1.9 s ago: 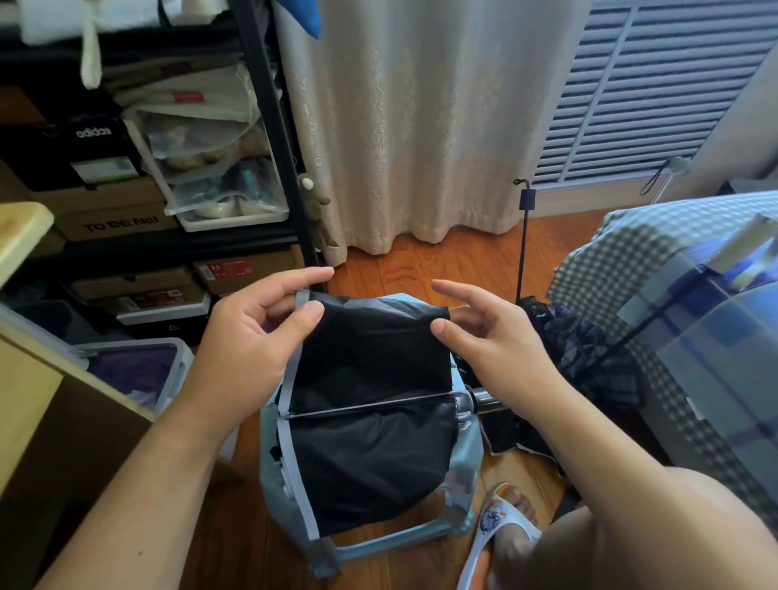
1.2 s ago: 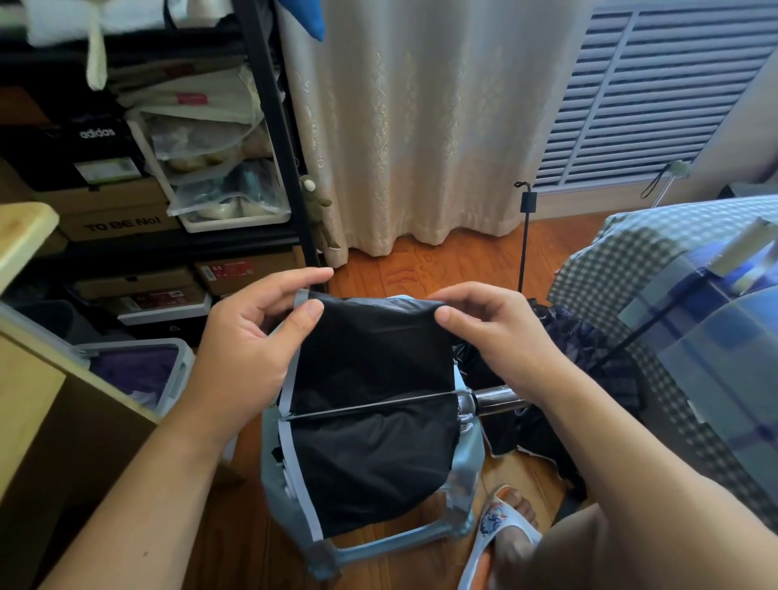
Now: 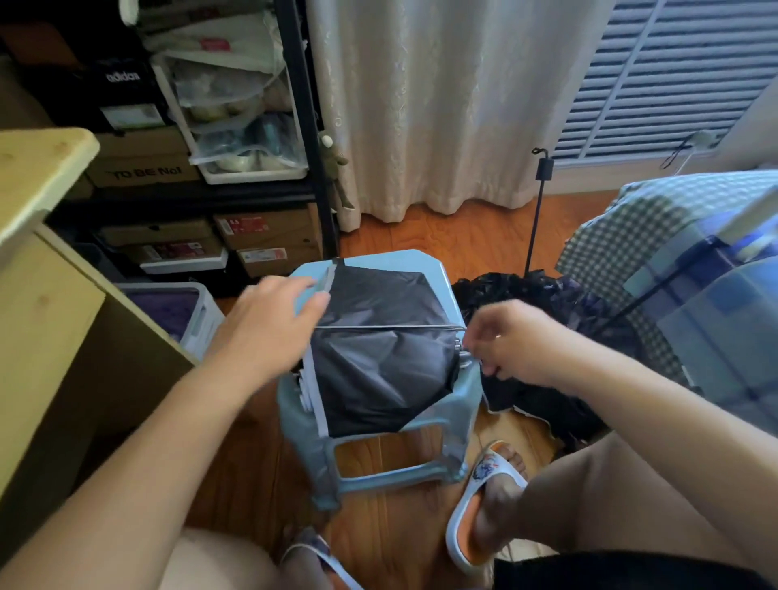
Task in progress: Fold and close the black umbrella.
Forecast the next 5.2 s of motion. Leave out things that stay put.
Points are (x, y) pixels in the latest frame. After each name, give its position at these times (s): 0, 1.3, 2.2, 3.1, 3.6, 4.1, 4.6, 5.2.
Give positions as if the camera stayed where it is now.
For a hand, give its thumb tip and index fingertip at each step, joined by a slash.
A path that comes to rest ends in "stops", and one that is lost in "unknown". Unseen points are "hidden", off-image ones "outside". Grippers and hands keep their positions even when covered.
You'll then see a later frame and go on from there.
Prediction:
left hand: (323, 291)/(316, 287) (323, 239)/(308, 190) (325, 256)/(337, 228) (315, 251)/(327, 230) (319, 250)/(335, 230) (340, 253)/(341, 219) (343, 277)/(344, 238) (363, 290)/(364, 284)
right hand: (470, 342)/(466, 349) (443, 290)/(457, 262) (464, 267)/(449, 262) (455, 306)/(462, 267) (460, 299)/(473, 257) (456, 304)/(478, 257) (478, 302)/(484, 262) (465, 312)/(467, 292)

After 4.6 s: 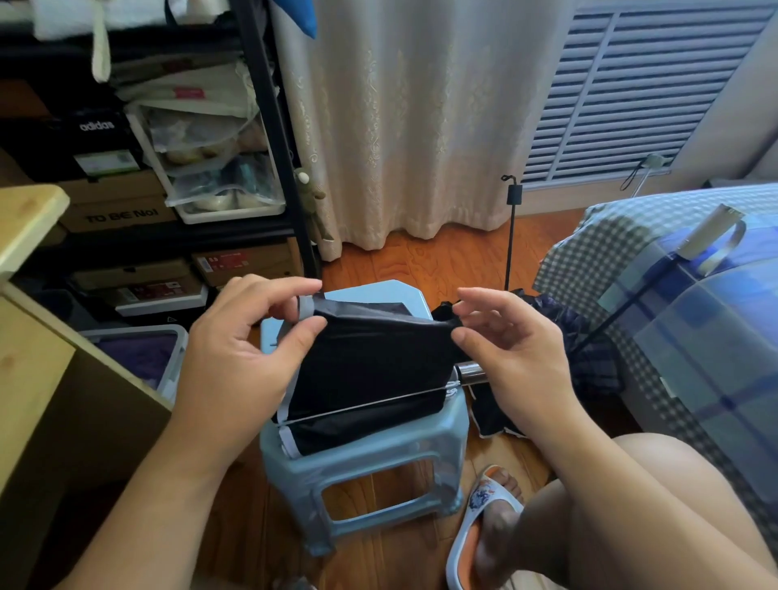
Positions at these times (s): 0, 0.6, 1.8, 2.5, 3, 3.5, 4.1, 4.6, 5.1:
black folding umbrella with grey trim: (372, 384) (375, 386) (370, 385) (365, 371) (370, 365) (372, 361) (365, 366) (371, 383) (349, 361)
left hand: (318, 321)/(317, 283) (338, 334)/(339, 328) (318, 318)/(317, 310) (293, 276)/(288, 257) (344, 370)/(341, 341) (289, 340)/(292, 345) (294, 344)/(285, 375) (300, 356)/(281, 393) (370, 412)/(368, 436)
right hand: (455, 335)/(458, 296) (444, 345)/(443, 326) (453, 330)/(453, 309) (420, 295)/(416, 300) (423, 306)/(431, 306) (490, 335)/(490, 359) (474, 320)/(486, 326) (460, 360)/(474, 369) (430, 393)/(473, 423)

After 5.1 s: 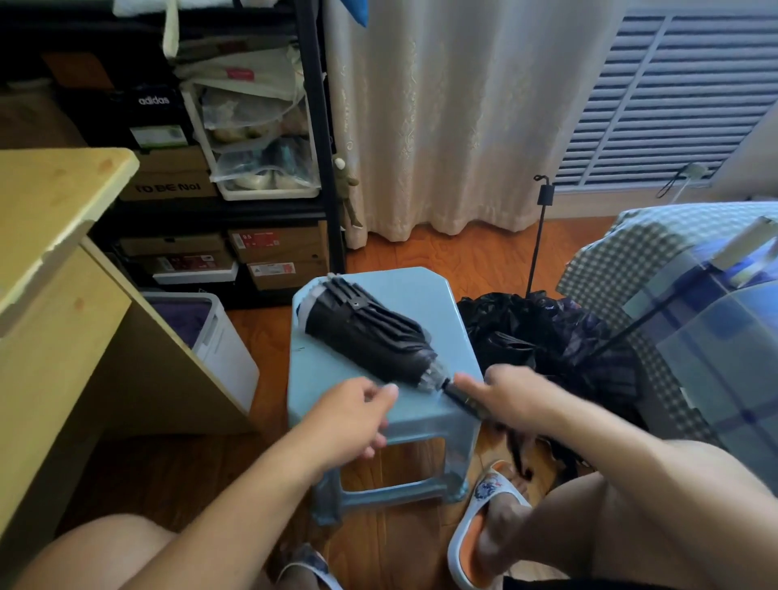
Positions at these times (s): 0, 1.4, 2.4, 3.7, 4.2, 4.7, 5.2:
black folding umbrella with grey trim: (377, 337) (402, 347) (398, 341) (375, 328) (364, 330) (380, 345) (376, 343)
left hand: (395, 383)/(391, 406) (326, 384)/(350, 332) (335, 354)/(316, 331) (331, 386)/(316, 380) (334, 385)/(343, 402) (345, 398)/(319, 393) (338, 386)/(337, 354)
right hand: (452, 373)/(490, 407) (414, 317)/(437, 317) (512, 538)/(492, 516) (481, 352)/(485, 366) (485, 345)/(488, 358) (495, 352)/(502, 369) (473, 398)/(472, 414)

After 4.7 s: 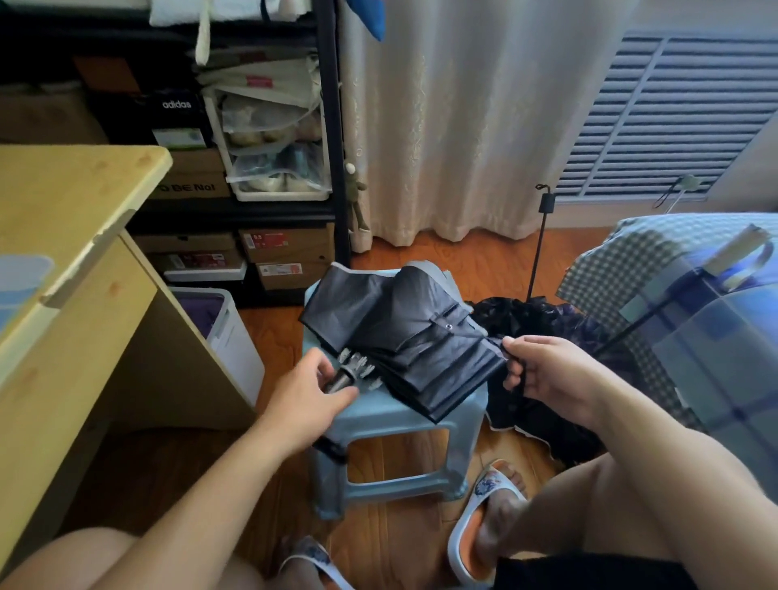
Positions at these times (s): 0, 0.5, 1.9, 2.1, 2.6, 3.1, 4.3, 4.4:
black folding umbrella with grey trim: (391, 335) (387, 333) (380, 320) (381, 325) (390, 336) (408, 347) (414, 353) (413, 353)
left hand: (357, 384)/(332, 379) (350, 373)/(350, 343) (348, 380)/(324, 378) (333, 374)/(328, 385) (349, 385)/(332, 385) (341, 375)/(350, 386) (391, 371)/(391, 357) (392, 370)/(392, 360)
right hand: (499, 343)/(506, 358) (478, 387)/(477, 403) (475, 370)/(473, 391) (475, 363)/(474, 381) (472, 354)/(470, 371) (458, 340)/(458, 357) (447, 340)/(462, 315) (444, 325)/(463, 316)

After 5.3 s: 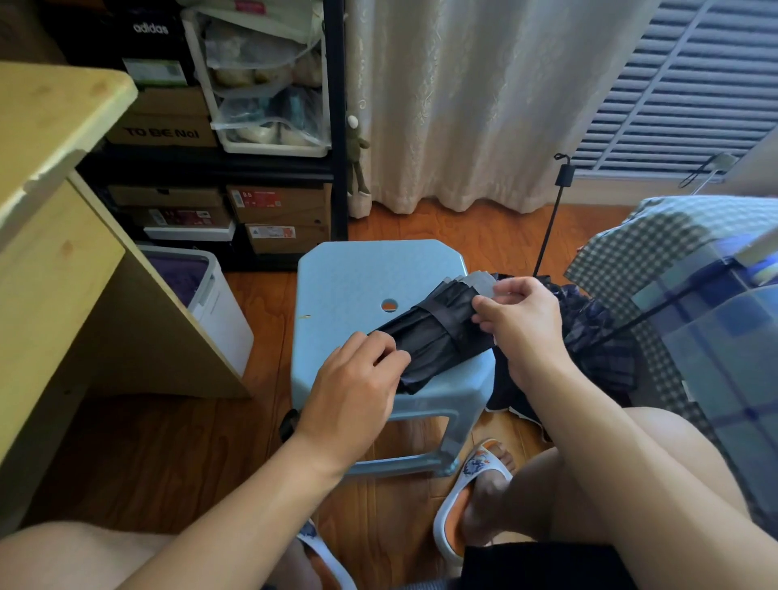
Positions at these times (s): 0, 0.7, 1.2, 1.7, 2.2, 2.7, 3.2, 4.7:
left hand: (389, 370)/(401, 366) (406, 386)/(420, 357) (401, 387)/(416, 360) (369, 402)/(358, 366) (356, 370)/(349, 372) (383, 377)/(353, 369) (380, 374)/(366, 384) (377, 376)/(366, 391)
right hand: (477, 299)/(492, 289) (485, 294)/(494, 284) (466, 350)/(476, 355) (459, 345)/(463, 349) (471, 350)/(490, 349) (449, 313)/(453, 318) (449, 319)/(452, 329) (446, 315)/(447, 325)

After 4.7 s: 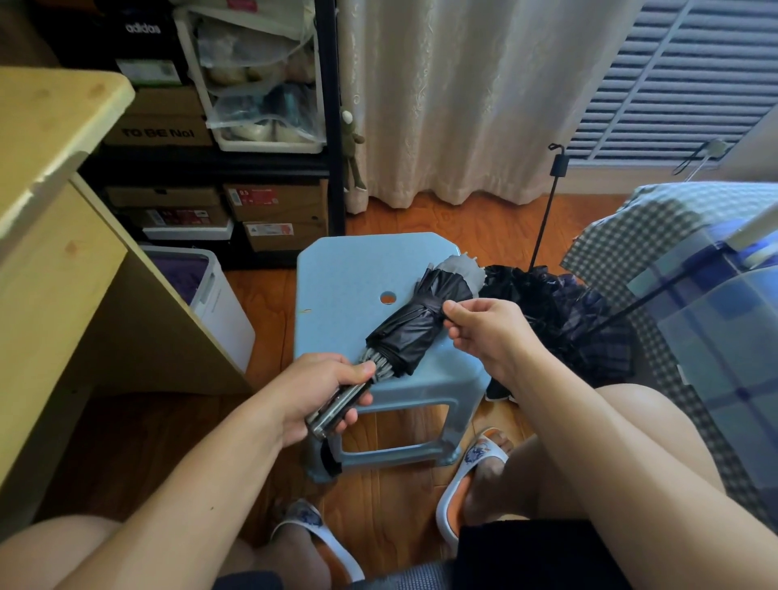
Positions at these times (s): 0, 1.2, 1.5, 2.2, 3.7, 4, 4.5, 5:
black folding umbrella with grey trim: (408, 331) (405, 321) (398, 312) (397, 309) (411, 347) (412, 344) (416, 352) (416, 355)
left hand: (378, 366)/(367, 381) (349, 344)/(332, 333) (344, 335)/(338, 315) (356, 319)/(360, 315) (375, 333)/(368, 303) (392, 363)/(388, 332) (386, 370)/(399, 340) (378, 383)/(401, 369)
right hand: (443, 305)/(444, 315) (474, 291)/(473, 278) (462, 285)/(456, 274) (458, 316)/(460, 305) (473, 339)/(464, 300) (478, 330)/(469, 306) (502, 338)/(490, 341) (473, 367)/(469, 343)

